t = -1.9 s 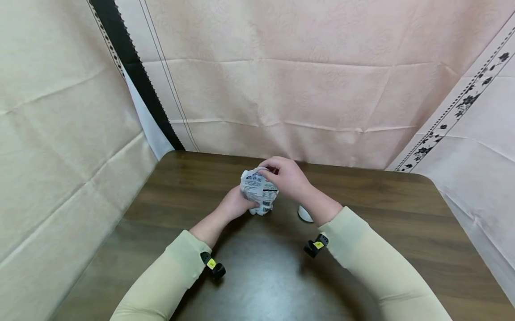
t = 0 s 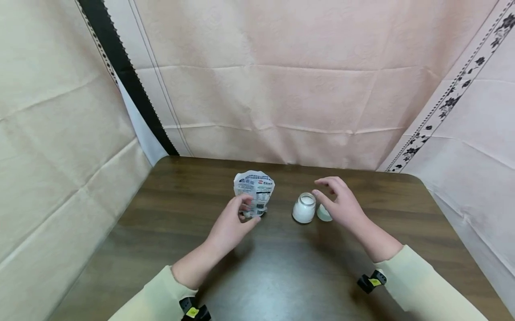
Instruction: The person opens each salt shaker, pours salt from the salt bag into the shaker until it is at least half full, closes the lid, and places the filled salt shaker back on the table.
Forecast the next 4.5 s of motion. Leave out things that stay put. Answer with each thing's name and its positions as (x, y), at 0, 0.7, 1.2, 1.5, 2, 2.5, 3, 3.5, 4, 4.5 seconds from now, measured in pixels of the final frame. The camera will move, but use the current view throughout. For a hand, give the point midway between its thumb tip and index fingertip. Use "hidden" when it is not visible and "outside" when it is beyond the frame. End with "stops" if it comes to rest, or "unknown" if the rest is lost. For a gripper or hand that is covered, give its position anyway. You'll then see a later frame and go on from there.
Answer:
pale green salt shaker lid: (323, 213) (323, 213) (323, 213) (323, 213) (323, 213) (324, 210) (324, 210) (324, 210) (326, 207) (328, 198)
left hand: (255, 208) (289, 216) (296, 205) (301, 202) (306, 202) stops
right hand: (311, 188) (326, 198) (323, 202) (322, 202) (320, 203) (319, 203) (318, 206) (318, 207) (319, 204) (322, 194)

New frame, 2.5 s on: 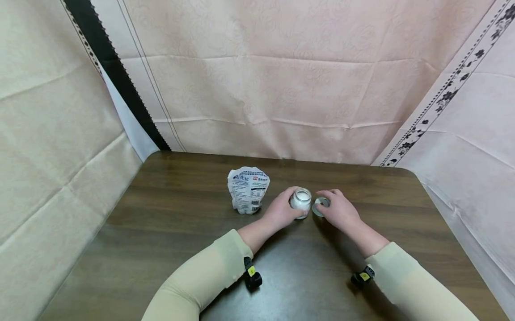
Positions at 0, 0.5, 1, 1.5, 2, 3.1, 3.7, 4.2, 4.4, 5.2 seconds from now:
pale green salt shaker lid: (320, 207) (320, 207) (320, 207) (322, 204) (324, 195) (307, 191) (302, 192) stops
right hand: (314, 199) (314, 202) (314, 203) (315, 200) (318, 190) (301, 186) (295, 189) stops

